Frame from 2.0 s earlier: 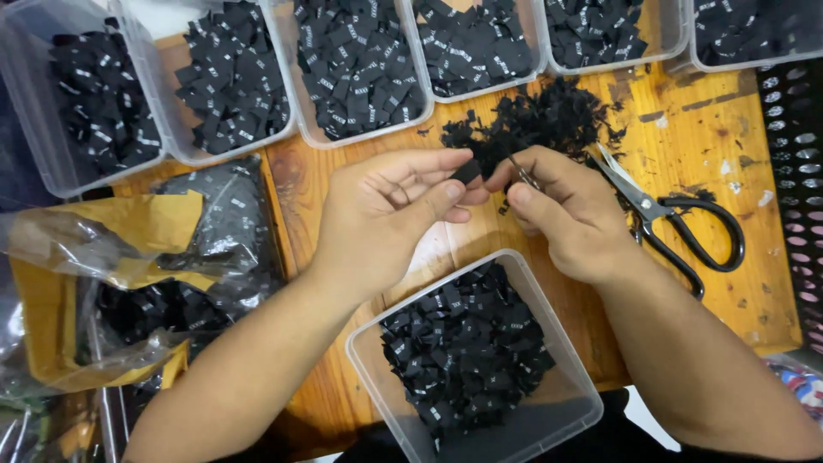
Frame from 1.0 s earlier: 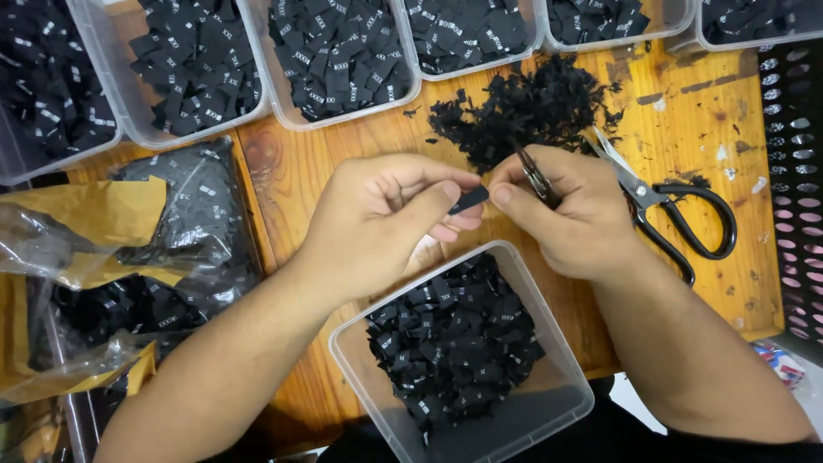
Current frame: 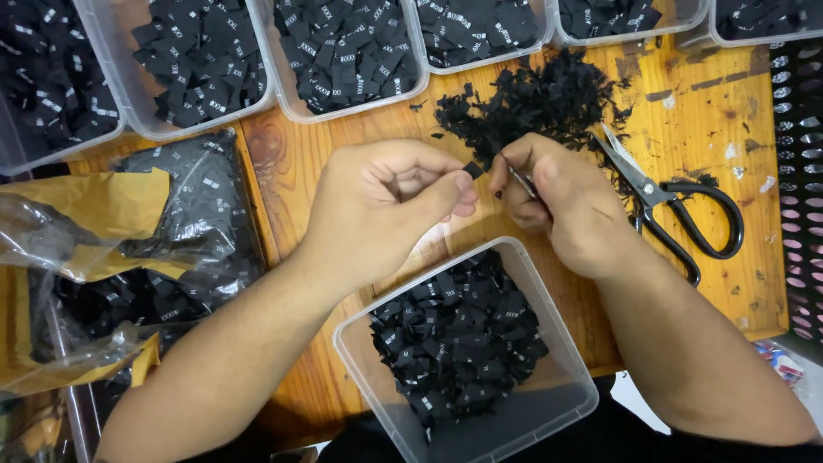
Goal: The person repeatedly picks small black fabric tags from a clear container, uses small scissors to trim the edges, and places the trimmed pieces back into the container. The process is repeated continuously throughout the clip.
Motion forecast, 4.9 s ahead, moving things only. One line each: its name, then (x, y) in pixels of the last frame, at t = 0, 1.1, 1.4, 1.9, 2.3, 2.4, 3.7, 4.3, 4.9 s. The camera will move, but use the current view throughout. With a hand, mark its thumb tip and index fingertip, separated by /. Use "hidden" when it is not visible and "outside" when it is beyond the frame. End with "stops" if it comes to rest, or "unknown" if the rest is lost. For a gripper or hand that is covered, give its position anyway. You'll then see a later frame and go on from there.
small thread snips: (523, 183) (488, 182) (488, 183) (487, 181) (483, 177) (482, 172) (513, 167) (527, 166) (527, 164)
left hand: (469, 180)/(474, 184) (466, 179)/(469, 181) (469, 180)/(468, 180) (468, 178)/(468, 182) (465, 174)/(467, 179) (466, 174)/(468, 176) (257, 228)/(252, 211) (434, 309)/(438, 304) (448, 304)/(436, 314)
right hand: (543, 166)/(494, 187) (501, 187)/(489, 212) (499, 190)/(491, 214) (496, 189)/(495, 217) (494, 182)/(496, 212) (497, 177)/(498, 210) (527, 177)/(512, 192) (546, 178)/(526, 190) (547, 180)/(523, 189)

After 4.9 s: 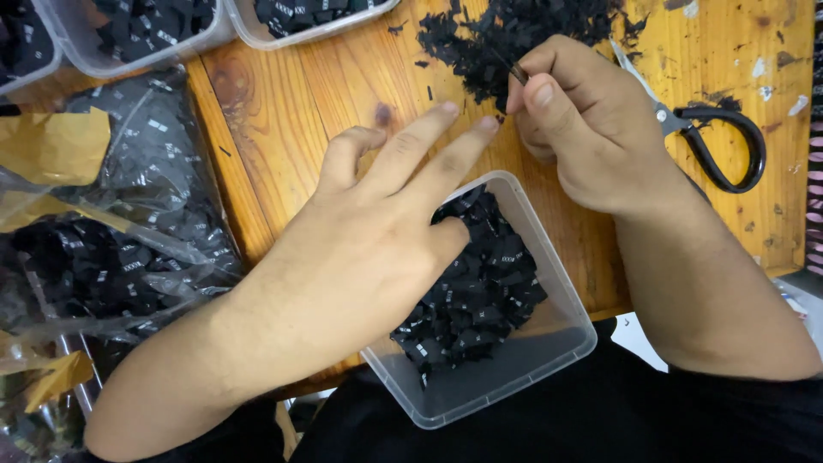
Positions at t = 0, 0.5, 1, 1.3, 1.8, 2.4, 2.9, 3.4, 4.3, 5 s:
small thread snips: (518, 73) (540, 107) (557, 77) (529, 96) (546, 84) (590, 88) (539, 128) (568, 107) (493, 97) (476, 102)
black fabric size tag: hidden (452, 158) (402, 69) (416, 81) (324, 20) hidden hidden hidden hidden hidden
black fabric size tag: hidden hidden hidden hidden hidden (509, 107) (499, 170) (487, 145) (440, 88) (444, 87)
left hand: (433, 240)/(420, 250) (465, 171)/(464, 159) (402, 95)/(400, 69) (410, 112)/(409, 89) (323, 39)/(311, 15) (239, 17)/outside (479, 162)/(483, 156) (469, 151)/(471, 142) (438, 98)/(440, 98) (445, 95)/(442, 95)
right hand: (540, 87)/(515, 108) (507, 127)/(491, 108) (531, 98)/(543, 87) (504, 122)/(537, 111) (530, 112)/(534, 115) (531, 102)/(545, 113) (483, 166)/(498, 164) (507, 136)/(504, 130) (505, 102)/(481, 120) (492, 116)/(475, 135)

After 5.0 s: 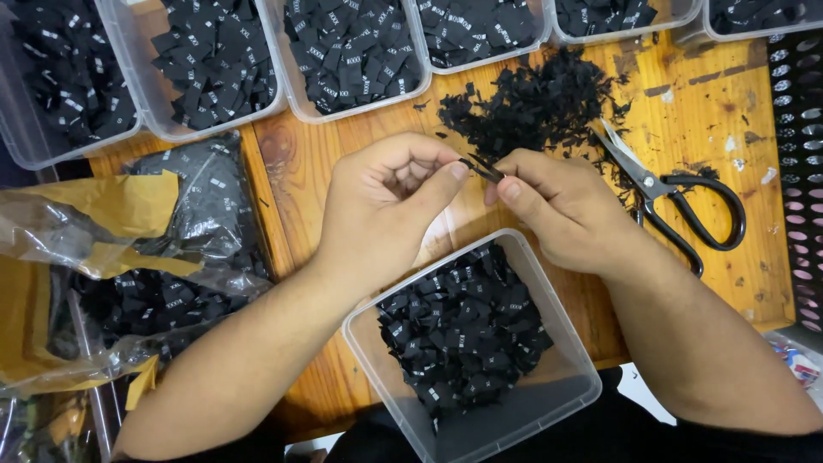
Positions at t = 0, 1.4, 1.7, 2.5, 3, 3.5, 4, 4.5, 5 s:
small thread snips: (490, 172) (490, 178) (497, 169) (491, 177) (510, 158) (566, 141) (535, 172) (507, 164) (508, 165)
black fabric size tag: (465, 163) (471, 169) (471, 167) (473, 168) (472, 168) (508, 142) (477, 185) (473, 166) (470, 162)
left hand: (466, 169)/(464, 170) (471, 175)/(469, 176) (471, 174)/(469, 177) (470, 176)/(468, 176) (461, 169)/(461, 143) (450, 201)/(498, 132) (489, 194)/(496, 178) (471, 177)/(462, 167) (469, 171)/(446, 153)
right hand: (505, 185)/(489, 199) (502, 187)/(506, 208) (510, 180)/(510, 203) (503, 187)/(505, 204) (524, 163)/(509, 188) (528, 164)/(522, 155) (495, 191)/(499, 189) (522, 165)/(504, 197) (511, 181)/(497, 190)

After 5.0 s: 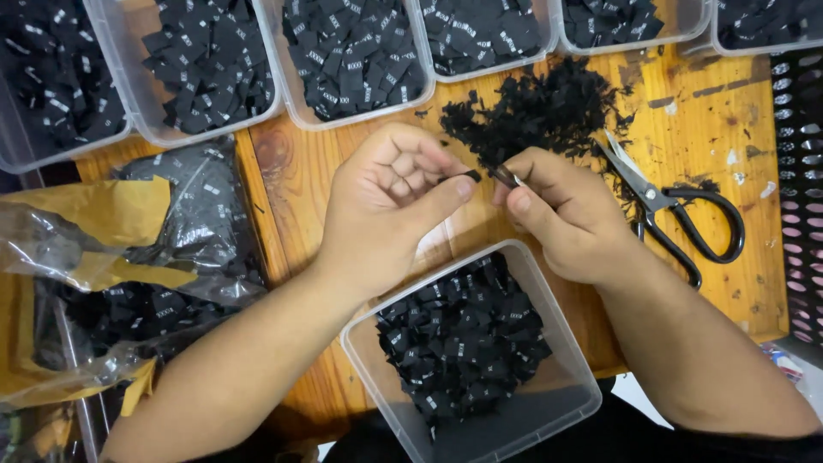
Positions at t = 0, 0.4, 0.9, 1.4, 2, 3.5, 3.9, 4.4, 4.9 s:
small thread snips: (509, 177) (545, 186) (536, 187) (539, 180) (542, 169) (482, 175) stops
black fabric size tag: (472, 176) (488, 195) (474, 204) (480, 205) (481, 200) (464, 165) stops
left hand: (470, 185)/(448, 166) (492, 207)/(475, 179) (493, 211)/(477, 176) (494, 216)/(486, 177) (489, 205)/(491, 202) (459, 177)/(458, 163) (465, 184)/(460, 167) stops
right hand: (513, 194)/(498, 202) (498, 199)/(503, 196) (496, 203)/(502, 202) (499, 202)/(507, 210) (506, 195)/(513, 205) (492, 192)/(483, 202) stops

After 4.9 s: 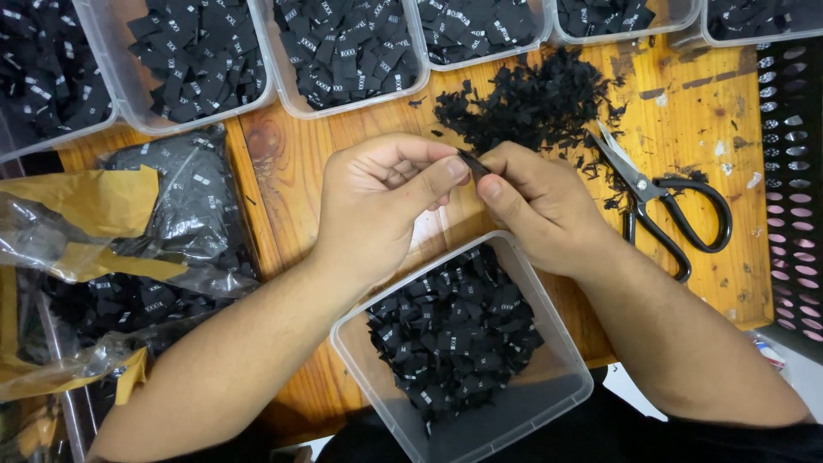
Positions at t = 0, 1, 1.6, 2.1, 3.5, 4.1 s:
small thread snips: (478, 168) (495, 165) (538, 163) (573, 146) (665, 131) (616, 154)
black fabric size tag: (463, 156) (466, 162) (486, 174) (503, 147) hidden hidden
left hand: (462, 170)/(457, 159) (463, 175)/(461, 162) (479, 190)/(482, 150) (462, 170)/(465, 148) (439, 331)/(429, 338) (447, 329)/(500, 289)
right hand: (486, 183)/(477, 194) (506, 177)/(499, 199) (497, 170)/(499, 176) (526, 147)/(529, 146) (627, 105)/(633, 63) (577, 134)/(589, 87)

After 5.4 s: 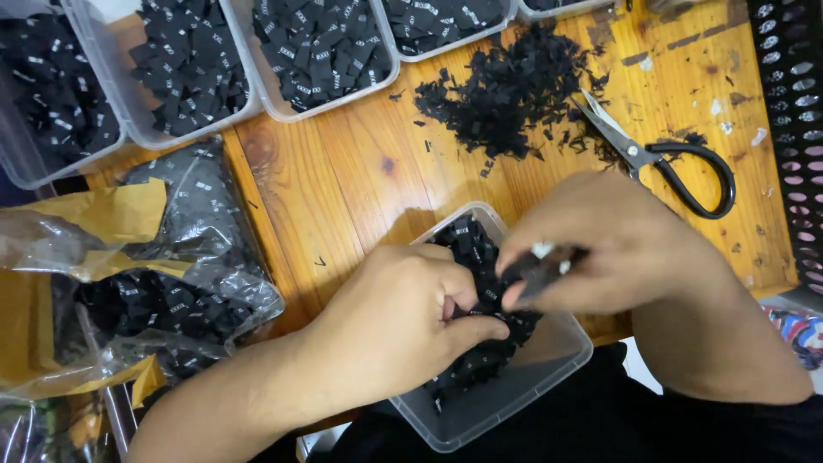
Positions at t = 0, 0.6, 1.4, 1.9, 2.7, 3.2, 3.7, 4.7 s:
small thread snips: (543, 268) (535, 234) (524, 157) (485, 153) (465, 144) (495, 152) (474, 140) (464, 154)
black fabric size tag: hidden (487, 276) (454, 185) (410, 130) (429, 141) (451, 164) (440, 144) (443, 147)
left hand: (506, 334)/(460, 328) (488, 330)/(491, 261) (458, 202)/(444, 171) (414, 142)/(402, 124) (433, 153)/(417, 137) (454, 175)/(440, 161) (441, 154)/(443, 153) (439, 157)/(442, 154)
right hand: (503, 306)/(507, 288) (497, 253)/(511, 262) (519, 173)/(496, 158) (485, 165)/(460, 166) (479, 155)/(462, 168) (468, 167)/(470, 168) (481, 151)/(459, 153) (476, 166)/(468, 171)

